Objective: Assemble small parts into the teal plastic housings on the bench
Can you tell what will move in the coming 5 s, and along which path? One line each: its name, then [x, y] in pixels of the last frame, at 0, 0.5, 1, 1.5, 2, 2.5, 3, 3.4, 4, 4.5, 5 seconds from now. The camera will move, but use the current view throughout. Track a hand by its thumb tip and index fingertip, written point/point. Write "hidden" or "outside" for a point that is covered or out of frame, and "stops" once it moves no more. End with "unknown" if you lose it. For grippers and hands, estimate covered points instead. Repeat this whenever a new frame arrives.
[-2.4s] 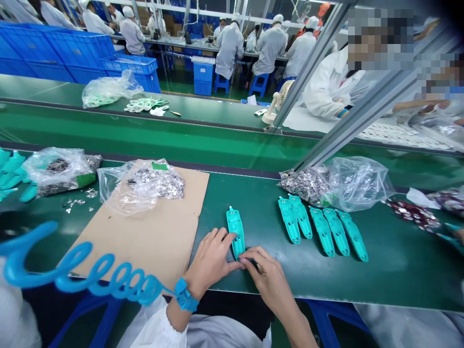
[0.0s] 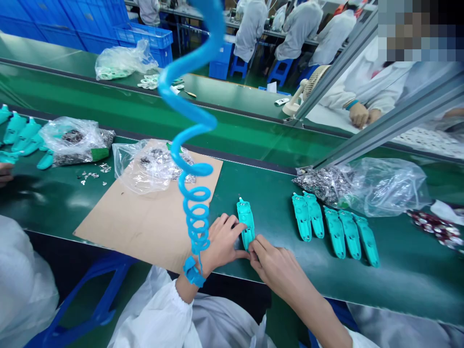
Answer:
teal plastic housing: [246, 223] [247, 224] [246, 224] [247, 225] [246, 226] [246, 226] [246, 228] [247, 234] stops
small wooden stick tool: hidden hidden hidden [275, 224] [263, 221] [257, 221] [258, 224] [258, 223] [261, 224] [255, 223] [252, 220]
right hand: [254, 251]/[254, 255] [256, 248]/[255, 255] [255, 247]/[257, 248] [283, 209]/[280, 206] [269, 210]/[266, 209] [261, 211]/[255, 211] [260, 215]/[261, 221] [259, 213]/[261, 220] [265, 213]/[263, 220] [256, 213]/[255, 221] [253, 214]/[253, 222]

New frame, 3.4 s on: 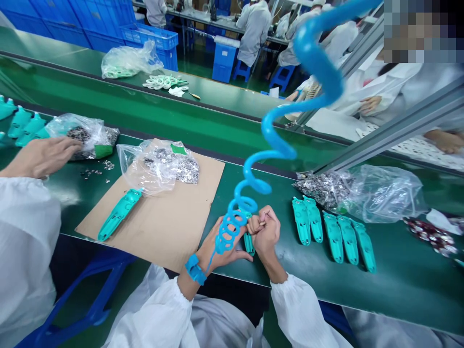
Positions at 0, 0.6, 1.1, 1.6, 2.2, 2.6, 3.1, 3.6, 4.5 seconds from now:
teal plastic housing: [248, 235] [246, 235] [246, 237] [245, 236] [246, 234] [245, 224] [245, 227] [240, 225] [241, 230]
small wooden stick tool: [260, 224] [262, 225] [256, 225] [254, 222] [254, 224] [254, 225] [253, 227] [277, 243] [269, 239]
left hand: [257, 263]/[253, 229] [255, 264]/[251, 229] [255, 264]/[252, 229] [255, 262]/[252, 223] [259, 262]/[254, 217] [259, 260]/[252, 222] [259, 265]/[251, 227] [258, 262]/[250, 225] [255, 248]/[246, 223]
right hand: [261, 214]/[262, 221] [266, 215]/[264, 222] [258, 215]/[256, 222] [255, 215]/[255, 223] [254, 216]/[255, 220] [256, 217]/[256, 221] [258, 218]/[259, 223] [291, 234]/[291, 231] [277, 229]/[277, 227]

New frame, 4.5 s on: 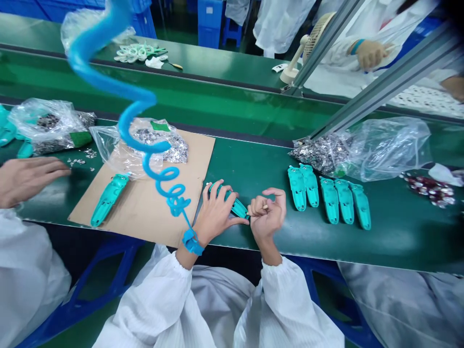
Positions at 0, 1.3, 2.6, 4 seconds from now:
small wooden stick tool: [260, 209] [267, 216] [250, 212] hidden
left hand: [248, 219]/[238, 197] [247, 222]/[241, 199] [242, 216]/[242, 202] [237, 213]/[240, 183]
right hand: [267, 199]/[267, 196] [278, 208]/[277, 210] [251, 208]/[248, 213] [236, 206]/[236, 190]

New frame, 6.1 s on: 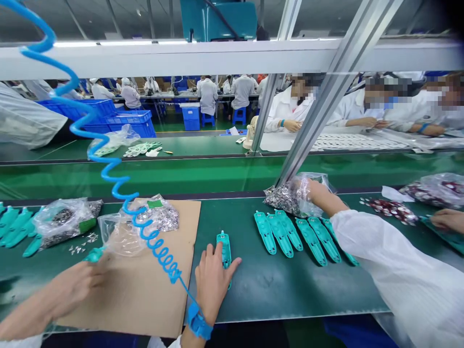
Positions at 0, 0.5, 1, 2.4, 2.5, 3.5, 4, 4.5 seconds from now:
teal plastic housing: [225, 253] [228, 262] [229, 261] [231, 259] [232, 260] [236, 261] stops
left hand: [235, 258]/[222, 245] [239, 299]/[228, 249] [239, 301]/[229, 249] [245, 294]/[232, 250] [246, 296]/[232, 251] [254, 301]/[240, 257] [255, 304]/[240, 264] [254, 300]/[242, 262]
right hand: [298, 174]/[299, 182] [317, 167]/[309, 175] [330, 172]/[335, 172] [242, 289]/[240, 291] [241, 287]/[241, 293] [248, 236]/[245, 233] unknown

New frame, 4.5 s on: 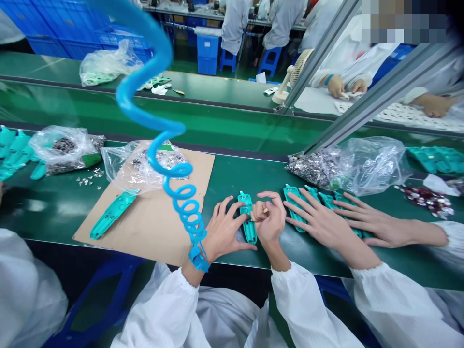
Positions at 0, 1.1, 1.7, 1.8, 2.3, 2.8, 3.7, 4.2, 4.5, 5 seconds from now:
small wooden stick tool: [261, 212] [258, 209] [257, 213] [256, 213] [254, 214] [258, 220] [266, 231] [262, 231] [261, 228] [272, 236]
left hand: [258, 251]/[251, 219] [260, 251]/[251, 219] [258, 250]/[254, 215] [258, 250]/[254, 215] [258, 248]/[250, 207] [258, 249]/[249, 209] [257, 244]/[253, 213] [256, 242]/[252, 212] stops
right hand: [272, 200]/[258, 200] [261, 200]/[261, 205] [261, 204]/[258, 208] [261, 204]/[258, 208] [253, 208]/[252, 213] [250, 205]/[250, 212] [273, 220]/[270, 218] [268, 223]/[262, 222] [262, 220]/[260, 225] [280, 227]/[277, 230]

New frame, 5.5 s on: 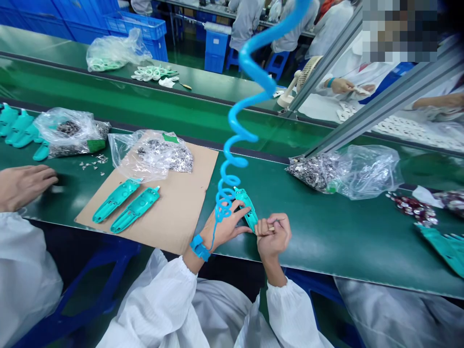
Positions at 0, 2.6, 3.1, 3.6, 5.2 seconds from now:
teal plastic housing: [246, 209] [330, 212] stops
teal plastic housing: [136, 210] [157, 211] [198, 209] [236, 207] [251, 215]
left hand: [252, 232]/[252, 210] [155, 222]/[148, 205] unknown

